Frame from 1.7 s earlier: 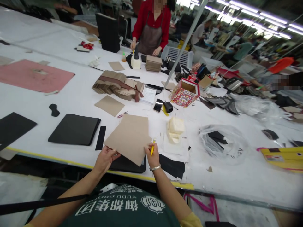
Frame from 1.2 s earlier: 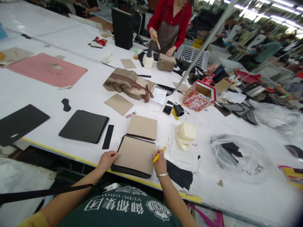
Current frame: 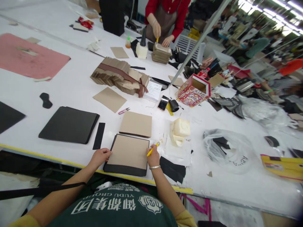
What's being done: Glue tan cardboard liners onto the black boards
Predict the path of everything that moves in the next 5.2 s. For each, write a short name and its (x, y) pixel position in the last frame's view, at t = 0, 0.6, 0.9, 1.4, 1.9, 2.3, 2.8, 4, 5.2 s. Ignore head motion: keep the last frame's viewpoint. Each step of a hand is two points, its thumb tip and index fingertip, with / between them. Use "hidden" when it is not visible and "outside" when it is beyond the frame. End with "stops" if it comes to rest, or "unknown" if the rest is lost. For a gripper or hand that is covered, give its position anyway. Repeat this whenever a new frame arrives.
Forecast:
yellow glue brush: (152, 149) (151, 148) (150, 148) (150, 147) (144, 146) (142, 147) (135, 142) (161, 154) (157, 165)
left hand: (111, 152)/(110, 156) (112, 153)/(110, 155) (112, 151)/(110, 155) (110, 148)/(108, 148) (122, 155)/(125, 146) (124, 159)/(128, 151) (123, 159)/(128, 155) (124, 161)/(128, 155) (146, 163)/(147, 162)
right hand: (148, 149)/(150, 147) (148, 149)/(149, 147) (147, 149)/(148, 147) (146, 149)/(147, 147) (140, 150)/(140, 145) (137, 150)/(139, 144) (135, 140)/(134, 141) (158, 155)/(156, 152) (151, 168)/(152, 163)

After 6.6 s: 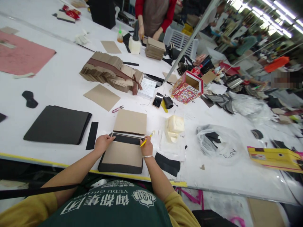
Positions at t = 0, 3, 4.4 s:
yellow glue brush: (146, 140) (179, 144) (131, 109)
left hand: (115, 137)/(110, 142) (105, 149)/(102, 147) (136, 137)/(136, 132)
right hand: (141, 141)/(144, 138) (177, 143)/(177, 143) (128, 109)/(128, 110)

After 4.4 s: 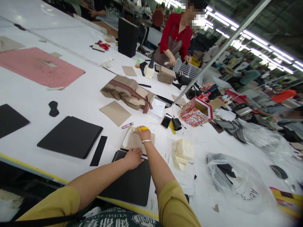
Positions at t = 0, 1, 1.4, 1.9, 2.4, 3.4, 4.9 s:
yellow glue brush: (141, 129) (170, 159) (175, 167) (162, 163) (168, 179) (155, 178) (153, 172)
tan cardboard liner: (137, 140) (137, 140) (140, 141) (140, 131) (138, 159) (130, 174) (131, 174)
left hand: (143, 159)/(143, 153) (139, 154)/(142, 148) (141, 153)/(140, 152) (133, 140)/(130, 139) (120, 168)/(120, 160) (110, 174)/(109, 177) (118, 182)/(126, 178)
right hand: (139, 128)/(138, 129) (169, 155)/(165, 155) (174, 164)/(173, 158) (157, 160)/(159, 159) (160, 176)/(164, 173) (151, 177)/(152, 174) (150, 176)/(152, 171)

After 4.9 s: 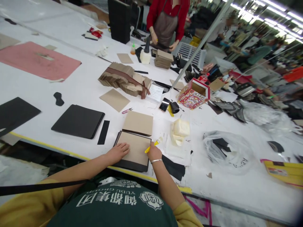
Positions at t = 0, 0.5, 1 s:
yellow glue brush: (152, 146) (133, 135) hidden
left hand: (123, 154)/(130, 151) (127, 159)/(133, 152) (131, 159)/(137, 155)
right hand: (150, 149)/(152, 146) (131, 134)/(130, 134) unknown

